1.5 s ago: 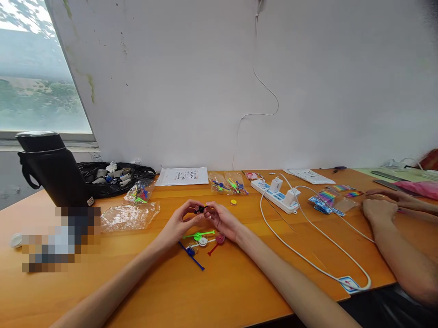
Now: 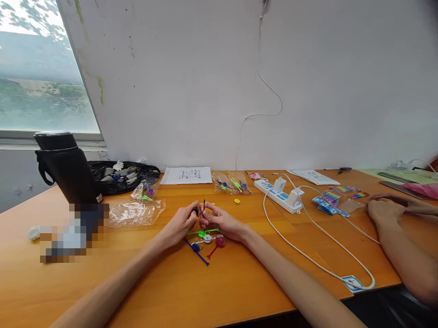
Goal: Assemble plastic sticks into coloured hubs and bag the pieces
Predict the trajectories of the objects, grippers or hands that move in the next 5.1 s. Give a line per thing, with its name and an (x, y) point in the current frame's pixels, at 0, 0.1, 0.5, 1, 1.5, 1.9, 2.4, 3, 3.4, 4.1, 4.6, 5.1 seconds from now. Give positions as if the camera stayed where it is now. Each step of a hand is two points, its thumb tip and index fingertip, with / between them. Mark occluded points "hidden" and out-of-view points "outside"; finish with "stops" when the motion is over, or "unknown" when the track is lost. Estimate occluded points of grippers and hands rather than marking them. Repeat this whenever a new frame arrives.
black plastic stick: (203, 209) (203, 209) (207, 195) (202, 205) stops
black round hub: (196, 212) (194, 212) (188, 208) (191, 207) (194, 205) (193, 211) (227, 195) (224, 198) (228, 200) stops
green plastic stick: (203, 232) (203, 232) (203, 232) (203, 232) (203, 232) (203, 232) (203, 232) (203, 229) (192, 210) (196, 206) (200, 209) (204, 212)
green round hub: (202, 233) (202, 233) (202, 233) (202, 233) (202, 233) (202, 233) (202, 233) (201, 231) (196, 210) (195, 209) hidden hidden
left hand: (197, 215)/(199, 218) (196, 213)/(198, 218) (191, 201)/(191, 208) (191, 199)/(189, 207) (194, 201)/(196, 208) (194, 202)/(196, 211) (199, 209)/(200, 218) (207, 232)/(206, 232) (199, 210)/(199, 213) (195, 205)/(200, 204) (200, 203)/(198, 211) (199, 206)/(198, 215)
right hand: (206, 212)/(203, 214) (205, 214)/(203, 215) (210, 201)/(209, 199) (205, 205)/(203, 205) (201, 207)/(200, 202) (193, 218)/(192, 209) (227, 197)/(228, 193) (224, 199)/(223, 198) (202, 206)/(199, 209) (197, 212)/(193, 201) (203, 200)/(199, 205) (203, 202)/(203, 209)

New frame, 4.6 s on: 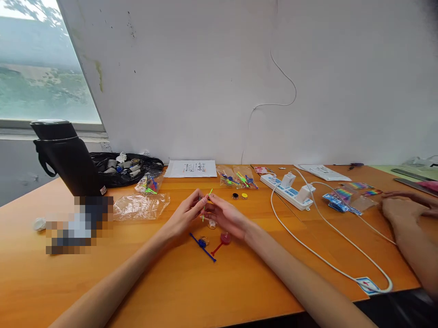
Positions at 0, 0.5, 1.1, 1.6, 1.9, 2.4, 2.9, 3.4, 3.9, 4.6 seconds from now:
green plastic stick: (207, 204) (211, 208) (213, 188) (206, 190) (206, 195) (206, 198) (206, 198) (206, 198) (206, 198) hidden
green round hub: hidden hidden hidden hidden hidden (196, 198) (198, 200) (250, 187) (254, 196) (256, 197)
white hub with stick: (212, 223) (212, 223) (212, 223) (212, 223) (212, 223) (212, 223) (212, 223) (212, 223) (212, 226) (209, 204)
left hand: (206, 198)/(204, 206) (206, 201)/(205, 210) (199, 196)/(198, 204) (200, 197)/(200, 204) (201, 198)/(200, 204) (195, 192)/(196, 209) (194, 192)/(197, 212) (206, 211)/(209, 210) (214, 229)/(219, 224) (206, 206)/(209, 205)
right hand: (210, 195)/(206, 200) (209, 197)/(210, 204) (217, 188)/(218, 190) (210, 191)/(209, 190) (207, 194)/(207, 195) (196, 204)/(195, 196) (198, 203)/(199, 198) (249, 190)/(251, 187) (252, 198)/(258, 194) (213, 200)/(208, 201)

